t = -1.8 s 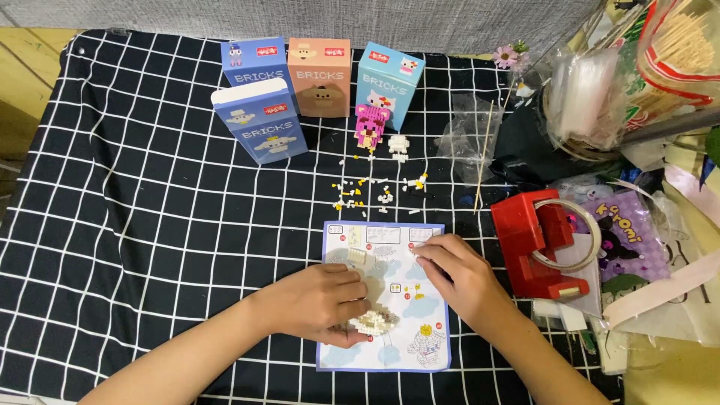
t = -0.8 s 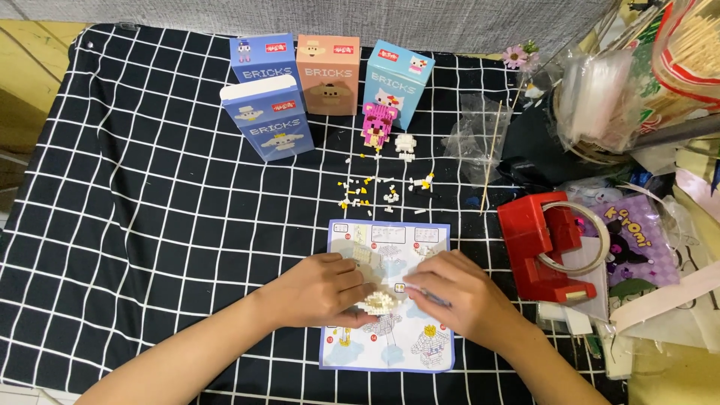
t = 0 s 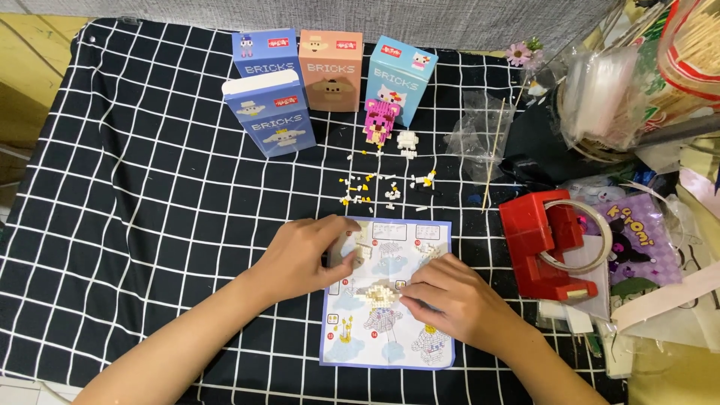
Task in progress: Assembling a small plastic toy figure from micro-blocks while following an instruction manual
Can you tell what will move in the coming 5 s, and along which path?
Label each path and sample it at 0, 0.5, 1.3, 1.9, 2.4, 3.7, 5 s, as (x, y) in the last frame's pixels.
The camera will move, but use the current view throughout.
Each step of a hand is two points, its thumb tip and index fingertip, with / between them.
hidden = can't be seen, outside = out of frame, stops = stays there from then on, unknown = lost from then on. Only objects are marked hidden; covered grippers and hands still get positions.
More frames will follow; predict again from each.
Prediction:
thin white micro-brick: (363, 252) (363, 252) (364, 255) (365, 252) (363, 244) (405, 276) (417, 264)
left hand: (357, 256)/(356, 234) (361, 263)/(363, 245) (359, 261)/(363, 253) (358, 256)/(361, 253) (360, 256)/(370, 244) (365, 323)/(363, 269) (374, 313)/(374, 282)
right hand: (402, 305)/(400, 298) (403, 304)/(401, 299) (402, 303)/(402, 298) (403, 303)/(401, 298) (402, 302)/(400, 290) (403, 296)/(405, 267) (417, 280)/(417, 254)

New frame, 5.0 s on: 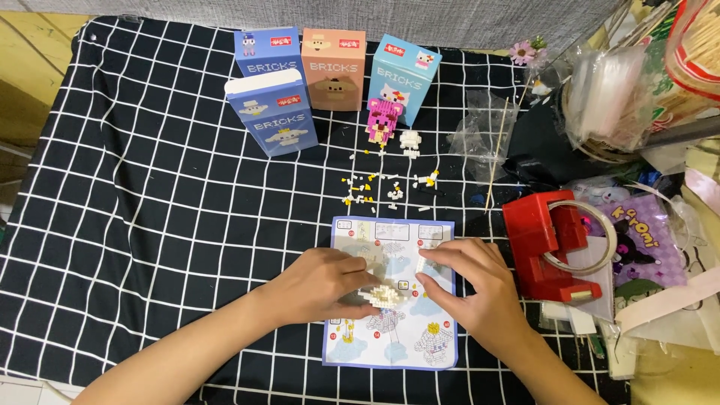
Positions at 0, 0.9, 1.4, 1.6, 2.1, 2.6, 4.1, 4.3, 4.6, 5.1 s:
thin white micro-brick: (421, 264) (387, 300) (387, 300) (386, 299) (386, 298) (386, 299) (389, 297) (388, 297) (408, 275) (416, 271)
right hand: (420, 280)/(421, 254) (388, 314)/(383, 286) (388, 314)/(382, 287) (387, 313)/(382, 286) (387, 313)/(382, 286) (387, 313)/(382, 286) (391, 310)/(386, 285) (391, 310)/(384, 284) (412, 296)/(406, 262) (419, 289)/(415, 260)

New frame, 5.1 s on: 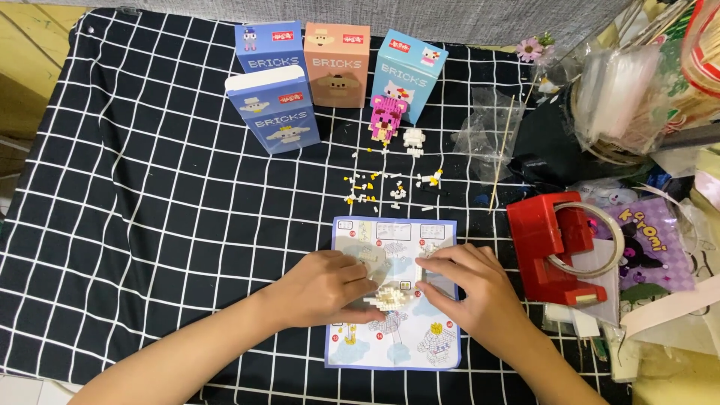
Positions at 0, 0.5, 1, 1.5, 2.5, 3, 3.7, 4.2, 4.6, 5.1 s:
thin white micro-brick: (419, 272) (414, 276) (415, 276) (415, 276) (415, 277) (415, 277) (417, 279) (393, 300) stops
left hand: (382, 320)/(367, 289) (381, 317)/(362, 294) (381, 319)/(365, 293) (381, 318)/(365, 292) (380, 320)/(353, 291) (365, 272)/(363, 250) (376, 321)/(369, 280) (385, 317)/(383, 288) stops
right hand: (421, 290)/(417, 261) (417, 293)/(413, 267) (418, 293)/(413, 267) (418, 293)/(413, 267) (418, 293)/(413, 267) (418, 295)/(414, 267) (418, 295)/(415, 271) (395, 314)/(390, 288) (395, 316)/(391, 289) (394, 321)/(391, 295)

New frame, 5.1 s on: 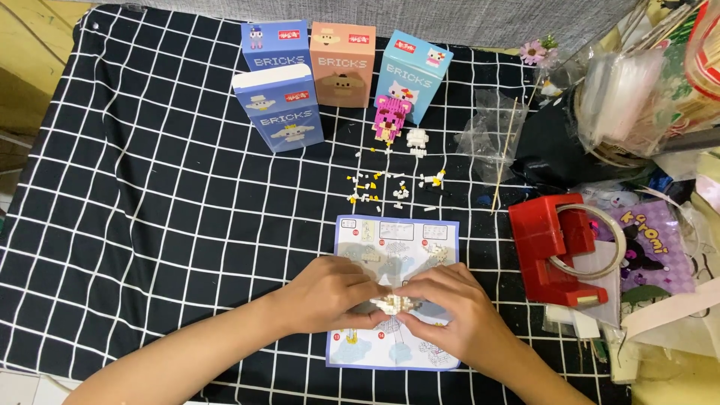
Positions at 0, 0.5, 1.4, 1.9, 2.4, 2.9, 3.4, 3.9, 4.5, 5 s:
right hand: (396, 320)/(394, 294) (398, 319)/(394, 295) (399, 319)/(395, 293) (399, 318)/(400, 297) (402, 308)/(403, 308) (397, 320)/(401, 310) (395, 319)/(403, 313) (396, 316)/(404, 310) stops

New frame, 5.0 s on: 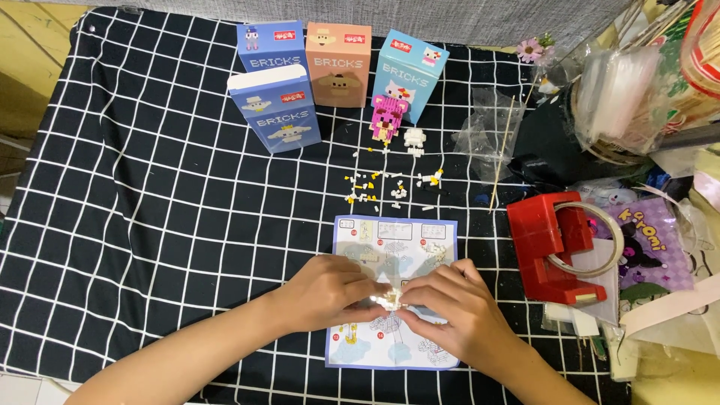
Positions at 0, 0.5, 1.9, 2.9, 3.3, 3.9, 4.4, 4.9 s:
partly built white micro-block figure: (389, 299) (388, 300) (400, 290) (397, 300) (396, 296) (399, 337) (398, 371) (398, 377)
left hand: (387, 315)/(383, 289) (387, 314)/(386, 289) (393, 303)/(407, 278) (393, 311)/(406, 279) (391, 310)/(397, 276) (397, 354)/(401, 321) (396, 381)/(401, 352) (392, 386)/(398, 363)
right hand: (396, 313)/(402, 304) (395, 314)/(402, 304) (397, 306)/(407, 283) (407, 302)/(402, 286) (409, 306)/(407, 295) (401, 354)/(406, 335) (402, 385)/(409, 348) (401, 394)/(405, 352)

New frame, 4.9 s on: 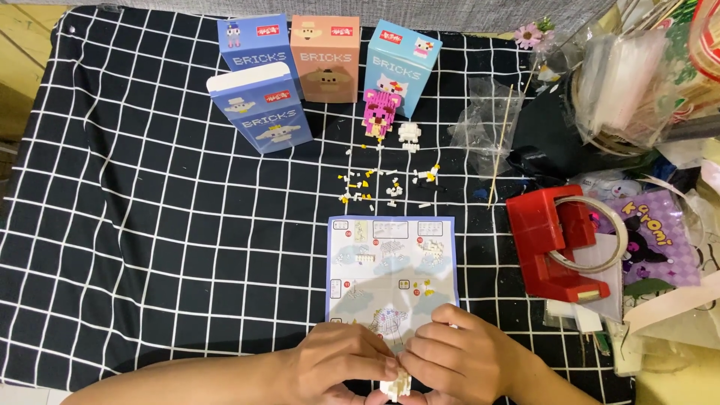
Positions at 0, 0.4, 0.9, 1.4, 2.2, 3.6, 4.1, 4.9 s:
partly built white micro-block figure: (395, 385) (395, 384) (396, 378) (396, 386) (391, 339) (395, 301) (403, 371) (404, 361)
left hand: (388, 396)/(393, 373) (390, 394)/(391, 372) (395, 391)/(395, 368) (392, 395)/(396, 379) (386, 362)/(388, 318) (385, 305)/(389, 295) (396, 387)/(403, 362) (395, 368)/(399, 358)
right hand: (398, 400)/(403, 356) (396, 390)/(404, 359) (393, 380)/(406, 361) (399, 397)/(407, 364) (402, 349)/(397, 318) (410, 300)/(397, 287) (434, 293)/(428, 287) (421, 298)/(397, 272)

